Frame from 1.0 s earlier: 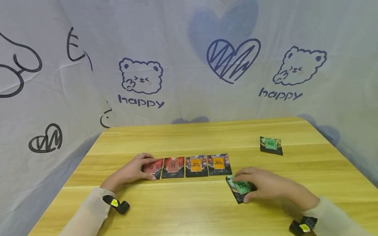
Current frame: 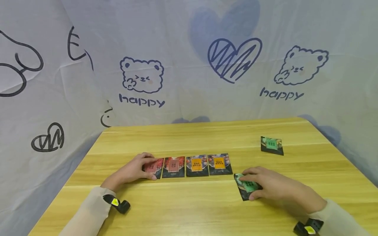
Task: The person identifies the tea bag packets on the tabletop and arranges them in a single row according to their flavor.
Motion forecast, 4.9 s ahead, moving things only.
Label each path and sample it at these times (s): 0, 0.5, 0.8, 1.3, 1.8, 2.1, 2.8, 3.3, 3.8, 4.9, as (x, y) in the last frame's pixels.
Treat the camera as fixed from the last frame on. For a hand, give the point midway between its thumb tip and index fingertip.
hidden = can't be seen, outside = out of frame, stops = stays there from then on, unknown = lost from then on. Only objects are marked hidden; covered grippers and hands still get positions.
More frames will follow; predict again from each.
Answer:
green tea bag packet: (250, 186) (250, 184) (251, 182) (251, 179) (250, 173) (249, 170) (244, 164) stops
right hand: (238, 184) (239, 183) (239, 181) (240, 177) (239, 171) (237, 169) (233, 162) (232, 162) (232, 161) (240, 150)

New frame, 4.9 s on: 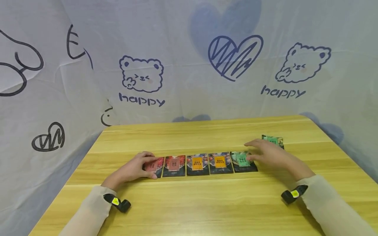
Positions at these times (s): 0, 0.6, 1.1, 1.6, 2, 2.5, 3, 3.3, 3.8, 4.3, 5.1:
green tea bag packet: (273, 143) (273, 143) (272, 143) (273, 143) (273, 144) (274, 146) (274, 147) (274, 149) (273, 153) (272, 154) (268, 159)
right hand: (241, 149) (252, 140) (259, 138) (260, 140) (260, 142) (261, 144) (260, 146) (260, 148) (259, 151) (258, 153) (255, 155)

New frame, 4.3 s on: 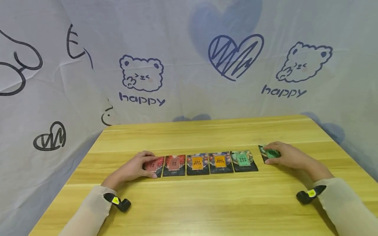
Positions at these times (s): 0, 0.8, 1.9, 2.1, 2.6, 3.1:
green tea bag packet: (272, 154) (268, 158) (265, 160) stops
right hand: (258, 153) (255, 155) (252, 158) stops

